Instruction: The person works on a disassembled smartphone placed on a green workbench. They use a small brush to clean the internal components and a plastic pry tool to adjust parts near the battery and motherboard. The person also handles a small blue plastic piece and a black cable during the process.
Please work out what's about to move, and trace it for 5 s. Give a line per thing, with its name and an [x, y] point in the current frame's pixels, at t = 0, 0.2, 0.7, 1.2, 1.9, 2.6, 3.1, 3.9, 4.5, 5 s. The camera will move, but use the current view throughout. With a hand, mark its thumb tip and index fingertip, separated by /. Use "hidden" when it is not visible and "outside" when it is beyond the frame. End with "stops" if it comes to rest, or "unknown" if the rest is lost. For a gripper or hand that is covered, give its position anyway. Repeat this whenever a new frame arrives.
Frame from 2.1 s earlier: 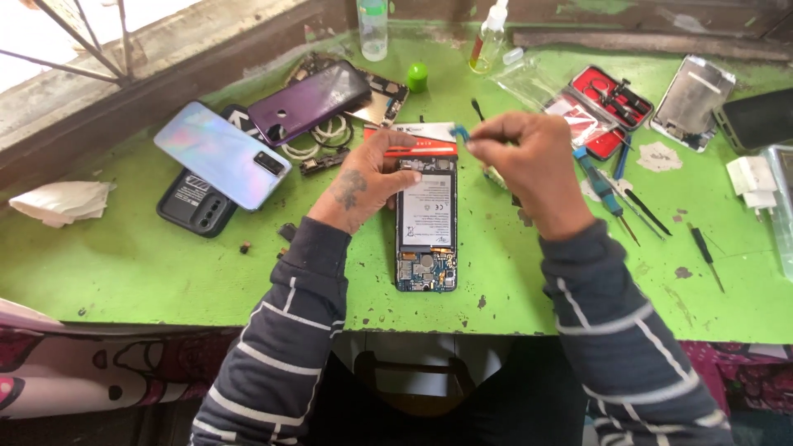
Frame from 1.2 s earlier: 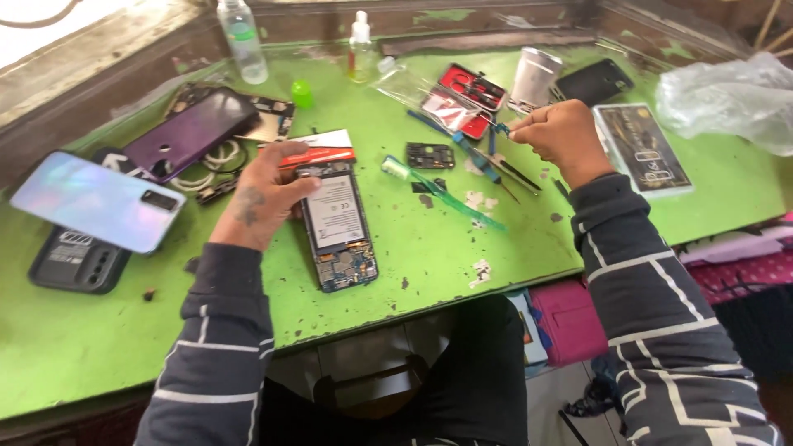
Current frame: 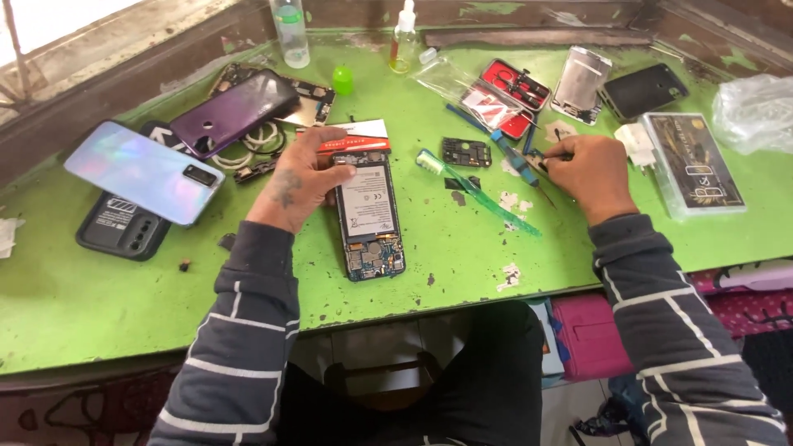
thin black pry tool: [560, 144] [558, 142] [553, 145] [570, 120] [387, 82] [382, 118] [379, 121] [414, 155] [419, 212] [432, 201]
left hand: [354, 172]/[344, 132] [356, 172]/[346, 131] [353, 173]/[350, 138] [353, 172]/[352, 138] [360, 173]/[357, 144] [352, 156]/[356, 146] [357, 179]/[360, 147] [356, 177]/[356, 146] [356, 178]/[352, 147] [346, 172]/[342, 141]
right hand: [551, 160]/[545, 153] [549, 158]/[544, 153] [545, 159]/[542, 153] [565, 143]/[556, 130] [394, 111]/[387, 52] [384, 130]/[387, 89] [379, 135]/[382, 93] [415, 154]/[410, 126] [424, 209]/[432, 197] [429, 199]/[437, 171]

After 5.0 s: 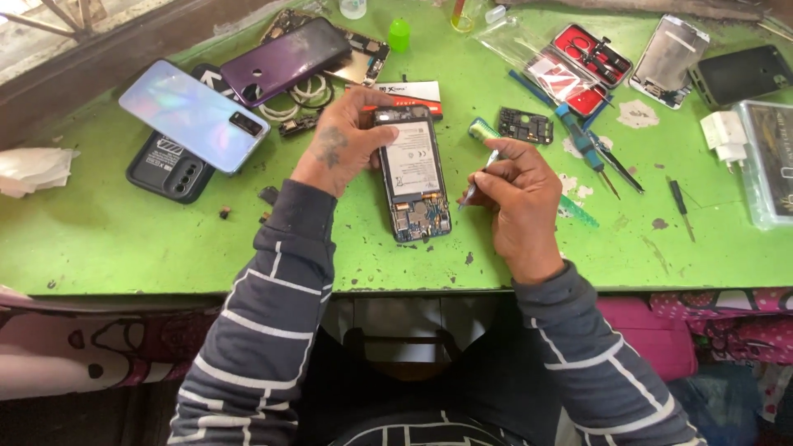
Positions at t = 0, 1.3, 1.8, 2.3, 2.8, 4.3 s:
disassembled smartphone: [413, 173] [414, 186] stops
thin black pry tool: [480, 176] [475, 177] [477, 178] [501, 213] [457, 186] [434, 220]
left hand: [390, 137]/[389, 102] [387, 152]/[388, 135] [387, 153]/[383, 128] [424, 255]/[429, 225] [421, 255]/[419, 238] [418, 255]/[415, 239]
right hand: [475, 174]/[489, 144] [477, 170]/[488, 140] [482, 171]/[490, 143] [506, 208]/[523, 190] [454, 185]/[458, 164] [444, 217]/[430, 230]

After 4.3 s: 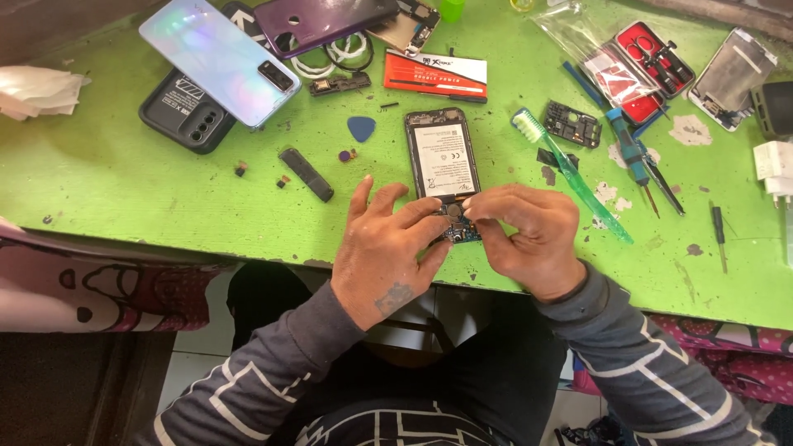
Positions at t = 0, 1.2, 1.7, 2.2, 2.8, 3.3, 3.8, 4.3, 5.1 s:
thin black pry tool: [472, 211] [515, 164] [512, 161] [510, 167] [407, 132] hidden hidden hidden [460, 119]
blue triangular opening pick: [361, 128] [361, 128] [361, 128] [361, 128] [361, 128] hidden hidden hidden [426, 115]
left hand: [444, 244]/[444, 227] outside unknown
right hand: [482, 209]/[468, 220] [515, 159]/[525, 117] [513, 156]/[515, 113] [497, 163]/[486, 144] [405, 143]/[393, 124] [359, 126]/[372, 123] [357, 116]/[373, 119] [347, 123]/[355, 127] [442, 118]/[446, 103]

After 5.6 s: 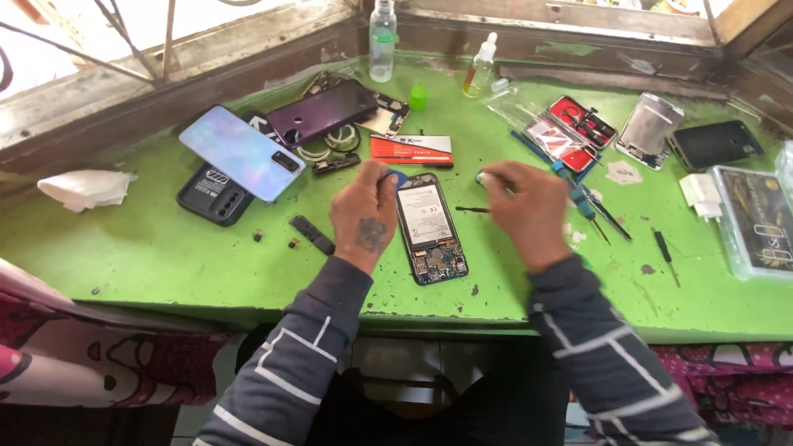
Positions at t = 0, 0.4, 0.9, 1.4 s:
left hand: [391, 176]/[391, 181] [401, 184]/[403, 176] [389, 191]/[386, 193] [390, 126]/[378, 111]
right hand: [493, 177]/[486, 172] [527, 194]/[527, 194] [514, 189]/[512, 182] [420, 107]/[418, 94]

